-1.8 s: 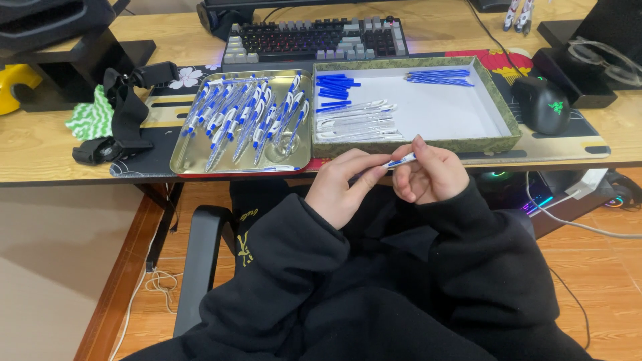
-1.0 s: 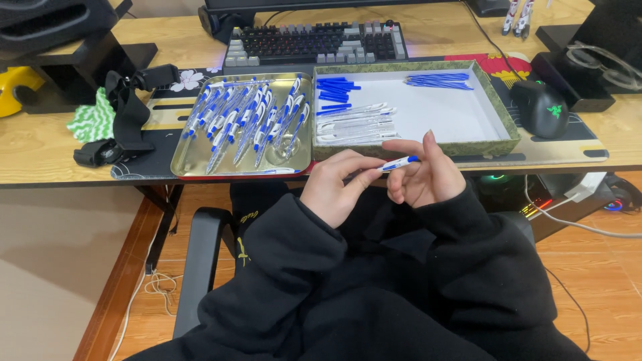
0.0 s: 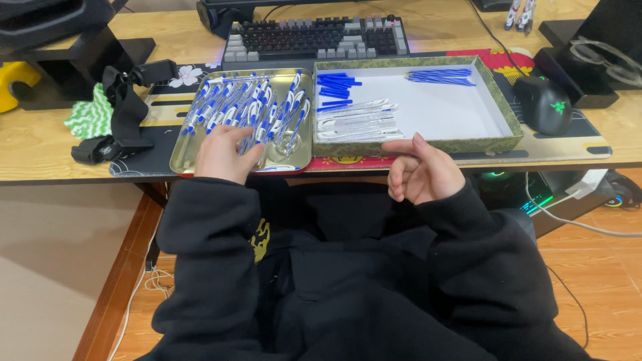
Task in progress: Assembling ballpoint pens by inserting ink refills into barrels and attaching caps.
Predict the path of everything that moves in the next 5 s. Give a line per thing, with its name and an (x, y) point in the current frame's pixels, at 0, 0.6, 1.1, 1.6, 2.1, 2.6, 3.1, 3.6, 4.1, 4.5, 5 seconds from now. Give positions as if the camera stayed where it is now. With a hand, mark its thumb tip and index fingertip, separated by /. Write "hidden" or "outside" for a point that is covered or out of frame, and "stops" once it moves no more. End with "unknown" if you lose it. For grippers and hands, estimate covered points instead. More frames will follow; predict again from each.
clear pen barrel with white clip: hidden hidden hidden hidden hidden hidden hidden (350, 105) (347, 118) (355, 125) (359, 126)
left hand: (259, 146)/(250, 131) (268, 163)/(246, 155) (273, 141)/(260, 139) (288, 146)/(280, 145) (314, 129)/(308, 133) (367, 132)/(356, 119) (362, 128)/(357, 129) (332, 121)/(340, 111) (333, 140)/(345, 118) (341, 144)/(352, 123) (343, 145)/(355, 126)
right hand: (415, 139)/(383, 145) (411, 142)/(381, 148) (409, 144)/(383, 149) (407, 145)/(385, 148) (406, 146)/(384, 149) (407, 146)/(385, 150) (408, 146)/(387, 148) (449, 85)/(433, 96) (426, 101)/(438, 89) (430, 97)/(443, 90) (435, 97)/(444, 86)

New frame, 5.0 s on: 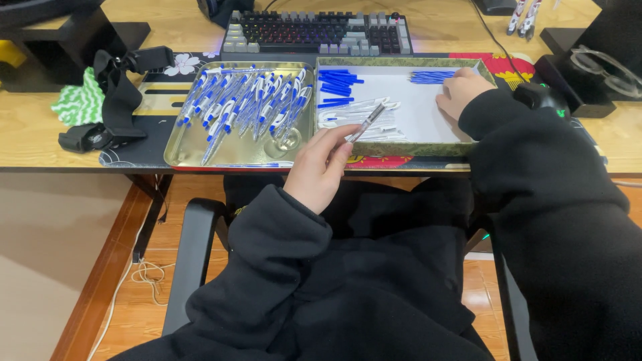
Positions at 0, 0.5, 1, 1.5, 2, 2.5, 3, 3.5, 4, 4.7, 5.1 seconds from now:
clear pen barrel with white clip: (364, 125) (370, 132) (370, 132) (372, 135) (370, 135) (370, 136) (370, 137) stops
left hand: (347, 143)/(359, 124) (352, 146)/(363, 130) (353, 148)/(364, 130) (354, 151)/(365, 135) (351, 151)/(364, 134) (353, 150)/(364, 135) (353, 151)/(364, 136) (354, 152)/(365, 138) (351, 156)/(363, 140) (356, 160)/(368, 136) (354, 157)/(368, 134)
right hand: (436, 98)/(445, 87) (455, 131)/(467, 126) (454, 113)/(464, 118) (453, 134)/(482, 143) (489, 147)/(478, 147) (493, 144)/(479, 144) (489, 141)/(479, 143) (482, 123)/(469, 123) (476, 97)/(466, 92) (405, 121)/(397, 105) (402, 124)/(395, 106)

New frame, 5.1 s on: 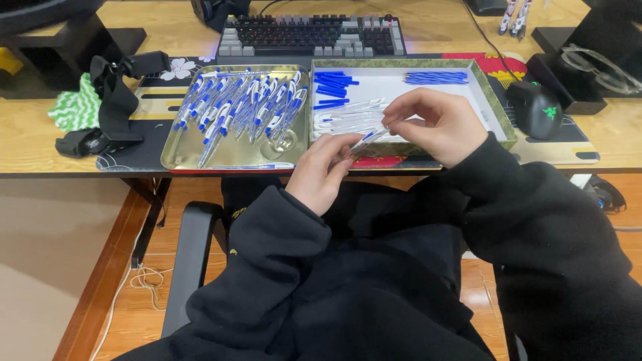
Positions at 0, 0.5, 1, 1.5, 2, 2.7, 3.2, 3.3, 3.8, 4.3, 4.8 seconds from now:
right hand: (394, 126)/(386, 108) (396, 118)/(397, 108) (381, 143)/(382, 134) (375, 116)/(373, 112) (376, 128)/(369, 114) (472, 142)/(468, 146) (432, 104)/(433, 102) (416, 94)/(416, 87) (439, 99)/(443, 93) stops

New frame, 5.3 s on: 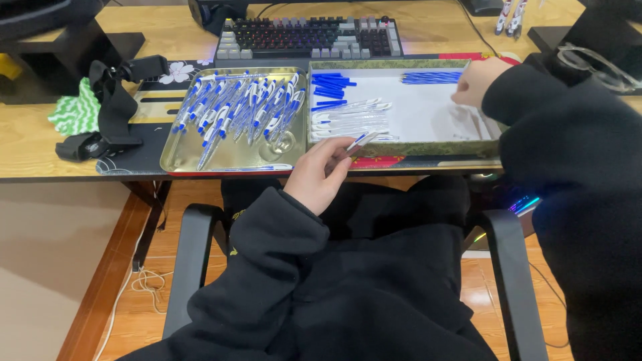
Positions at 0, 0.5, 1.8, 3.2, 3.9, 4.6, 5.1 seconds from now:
clear pen barrel with white clip: (355, 144) (354, 144) (355, 147) (353, 151) (348, 159) (350, 173) (350, 174)
thin blue ink refill: hidden hidden (419, 89) (437, 92) stops
thin blue ink refill: hidden hidden hidden (439, 70) (444, 111) (418, 152) (414, 155)
left hand: (348, 160)/(355, 141) (347, 161)/(354, 142) (349, 160)/(355, 144) (352, 158)/(355, 145) (359, 159)/(365, 150) (368, 167)/(380, 162) (370, 168)/(380, 159)
right hand: (451, 96)/(463, 96) (418, 94)/(436, 87) (440, 90)/(439, 86) (453, 75)/(455, 75) (473, 117)/(449, 111) (465, 117)/(432, 144) (446, 122)/(420, 148)

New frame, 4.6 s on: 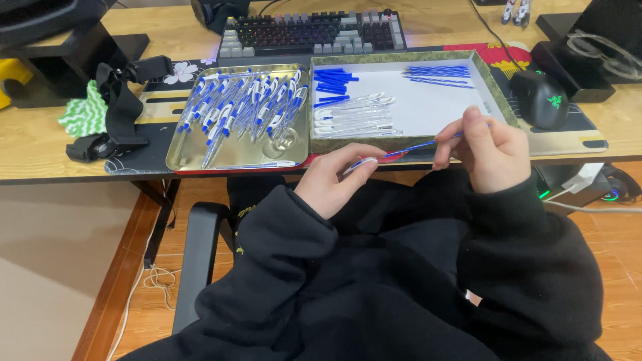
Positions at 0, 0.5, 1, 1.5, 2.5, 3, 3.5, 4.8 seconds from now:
thin blue ink refill: (423, 145) (419, 148) (413, 151) (397, 161) hidden hidden hidden hidden
blue tubular pen cap: hidden hidden hidden hidden (332, 99) (332, 99) (337, 96) (459, 114)
left hand: (372, 162)/(384, 156) (375, 163)/(385, 153) (376, 164)/(380, 156) (379, 170)/(382, 156) (367, 160)/(367, 148) (362, 158)/(363, 149) (363, 161)/(366, 151) (376, 172)/(378, 162)
right hand: (470, 109)/(437, 137) (451, 115)/(425, 141) (448, 117)/(424, 144) (440, 123)/(419, 149) (390, 86)/(381, 84) (342, 105)/(345, 92) (351, 96)/(350, 97) (445, 122)/(431, 129)

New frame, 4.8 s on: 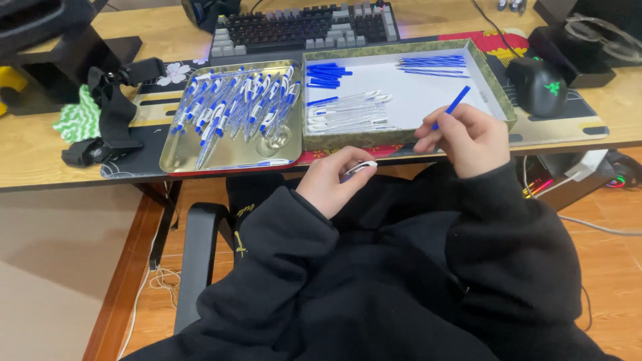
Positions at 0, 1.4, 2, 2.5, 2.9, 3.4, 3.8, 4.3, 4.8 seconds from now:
clear pen barrel with white clip: (356, 169) (351, 163) (350, 163) (345, 158) (343, 156) (348, 164) stops
blue tubular pen cap: (451, 107) (393, 139) (391, 136) (382, 147) (385, 150) (387, 154) (381, 148) (378, 151) (374, 152)
left hand: (371, 169)/(373, 158) (368, 162)/(373, 149) (370, 161)/(374, 149) (361, 151)/(366, 143) (361, 150)/(362, 142) (369, 157)/(370, 150) stops
right hand: (440, 115)/(426, 123) (386, 149)/(385, 119) (402, 136)/(383, 134) (386, 149)/(376, 140) (382, 151)/(379, 146) (379, 158)/(377, 149) (388, 148)/(386, 139) (388, 149)/(387, 143) (383, 153)/(382, 145)

